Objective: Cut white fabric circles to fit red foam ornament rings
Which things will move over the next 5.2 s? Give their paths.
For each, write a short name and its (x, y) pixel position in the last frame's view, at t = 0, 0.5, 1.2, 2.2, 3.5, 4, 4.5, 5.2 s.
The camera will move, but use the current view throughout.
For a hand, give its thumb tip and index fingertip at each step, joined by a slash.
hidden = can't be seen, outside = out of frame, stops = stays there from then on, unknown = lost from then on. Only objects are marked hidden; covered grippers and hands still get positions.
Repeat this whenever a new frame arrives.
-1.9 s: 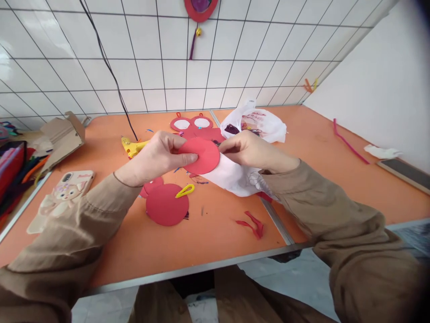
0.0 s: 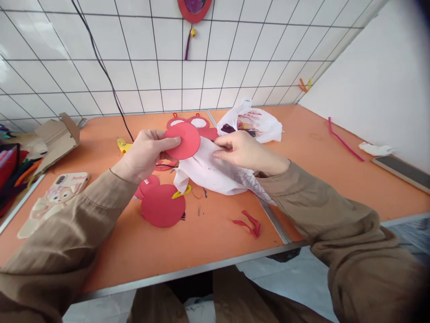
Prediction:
small red foam circle: (182, 141) (193, 156) (196, 166) (183, 131) (179, 177) (179, 185) (187, 191) (212, 222)
white fabric with floral outlines: (218, 170) (222, 169) (226, 170) (236, 143) (218, 182) (214, 181) (217, 180) (228, 183)
left hand: (185, 138)/(183, 144) (195, 156)/(192, 159) (200, 166)/(198, 167) (184, 134)/(180, 127) (186, 168)/(183, 169) (187, 176)/(188, 157) (193, 183)/(189, 162) (218, 214)/(225, 191)
right hand: (214, 154)/(234, 151) (217, 142)/(223, 146) (210, 149)/(217, 155) (247, 108)/(248, 123) (208, 158)/(201, 157) (227, 181)/(222, 178) (242, 190)/(238, 188) (203, 157)/(195, 144)

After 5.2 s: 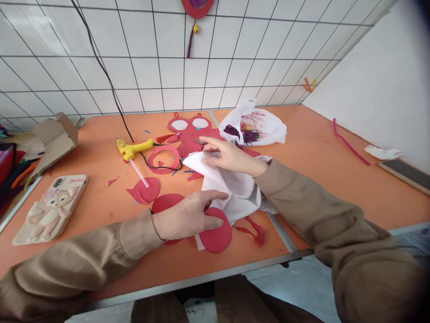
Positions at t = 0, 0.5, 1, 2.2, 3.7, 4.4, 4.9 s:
small red foam circle: (215, 230) (194, 212) (190, 159) (196, 167) (215, 120) (205, 129) (237, 97)
white fabric with floral outlines: (232, 188) (232, 180) (237, 189) (232, 193) (225, 178) (219, 180) (225, 179)
left hand: (221, 221)/(228, 197) (202, 202)/(194, 196) (193, 147)/(189, 151) (205, 165)/(203, 141) (218, 167)/(209, 170) (217, 167)/(216, 162) (214, 178)/(209, 178)
right hand: (205, 160)/(197, 146) (236, 142)/(234, 141) (243, 152)/(245, 147) (200, 163)/(203, 157) (217, 124)/(220, 122) (214, 130)/(219, 116) (238, 104)/(244, 88)

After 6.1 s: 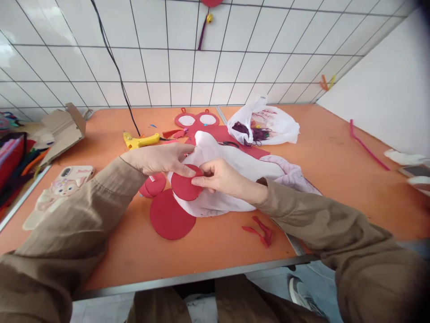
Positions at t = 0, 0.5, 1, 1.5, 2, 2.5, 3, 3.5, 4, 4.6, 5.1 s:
small red foam circle: (187, 182) (190, 175) (194, 167) (190, 169) (184, 182) (186, 180) (188, 180) (187, 185) (192, 174) (183, 176) (185, 174)
white fabric with floral outlines: (232, 170) (227, 178) (231, 171) (236, 162) (227, 174) (226, 175) (226, 175) (227, 173) (232, 176) (228, 180) (230, 173)
black-handled scissors: (228, 144) hidden hidden hidden hidden (227, 143) (236, 125) (249, 101) (276, 86) (221, 137) (233, 132)
left hand: (199, 174)/(184, 165) (200, 171)/(216, 149) (200, 167)/(199, 159) (199, 168)/(197, 161) (188, 179)/(187, 179) (192, 179)/(189, 177) (197, 180)/(203, 172) (194, 184)/(204, 178) (199, 174)/(204, 166) (192, 176)/(198, 165) (194, 173)/(199, 163)
right hand: (189, 183)/(204, 188) (214, 139)/(218, 141) (214, 146)/(218, 144) (198, 190)/(201, 193) unknown

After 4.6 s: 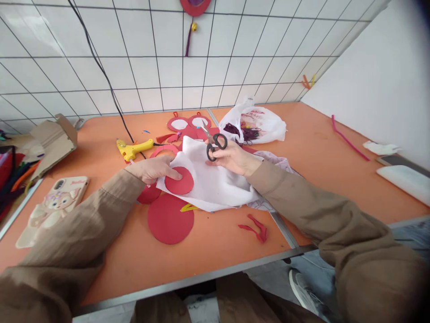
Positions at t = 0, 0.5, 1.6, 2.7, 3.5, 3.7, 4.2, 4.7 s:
small red foam circle: (179, 180) (181, 178) (178, 177) (181, 164) stops
white fabric with floral outlines: (222, 181) (223, 174) (235, 161) (230, 170) (236, 158) (236, 162) (236, 169) (239, 161)
black-handled scissors: (212, 141) (223, 136) (205, 167) (256, 139) (216, 169) (215, 160) (218, 162) (223, 163)
left hand: (187, 180)/(192, 168) (189, 177)/(193, 167) (184, 176)/(177, 169) (185, 162)/(189, 156) (185, 161)/(187, 157) (184, 162)/(186, 158) (184, 163)/(189, 161) (184, 159)/(190, 159)
right hand: (212, 155)/(209, 143) (221, 156)/(218, 139) (198, 176)/(200, 171) (259, 145)/(252, 139) (217, 188)/(212, 178) (212, 175)/(211, 164) (226, 171)/(224, 167) (188, 166)/(190, 162)

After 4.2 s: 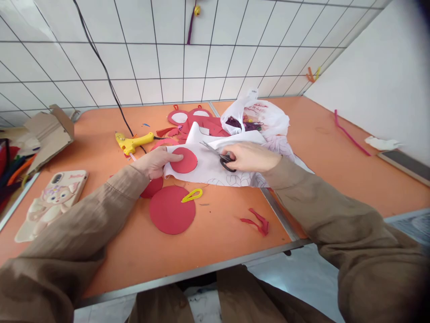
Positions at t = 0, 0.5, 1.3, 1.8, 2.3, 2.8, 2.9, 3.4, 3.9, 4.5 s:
white fabric with floral outlines: (239, 163) (242, 155) (242, 154) (239, 161) (239, 159) (239, 153) (240, 153) (241, 154) (238, 153) (241, 155)
black-handled scissors: (220, 156) (226, 157) (226, 157) (220, 157) (221, 155) (209, 170) (211, 170) (214, 172) (220, 171) (240, 148)
left hand: (186, 157)/(190, 155) (186, 153)/(192, 153) (181, 141)/(191, 152) (188, 159)/(189, 156) (186, 162)/(187, 158) (184, 163)/(185, 158) (184, 162)/(186, 158) (184, 162)/(186, 157) (188, 168)/(186, 163) (193, 165)/(193, 150)
right hand: (228, 165)/(226, 162) (190, 160)/(192, 156) (191, 162)/(190, 160) (214, 153)/(214, 151) (226, 163)/(222, 157) (220, 177)/(212, 174) (220, 177)/(212, 174) (223, 178)/(214, 174) (230, 177)/(216, 174) (255, 152)/(219, 158)

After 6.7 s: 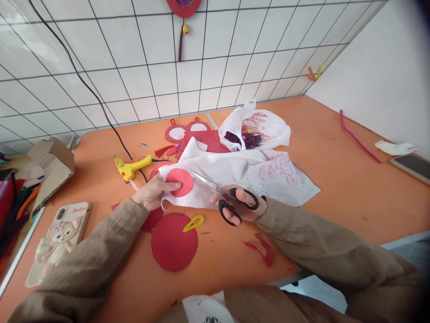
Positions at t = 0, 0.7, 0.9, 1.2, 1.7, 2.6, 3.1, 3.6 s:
black-handled scissors: (223, 193) (211, 227) (216, 229) (212, 234) (207, 224) (190, 227) (187, 228) (185, 228)
right hand: (239, 190)/(214, 205) (221, 234)/(206, 234) (227, 240)/(214, 244) (223, 230)/(208, 252) (210, 220)/(202, 236) (196, 223)/(181, 231) (190, 226)/(179, 231) (188, 226)/(177, 232)

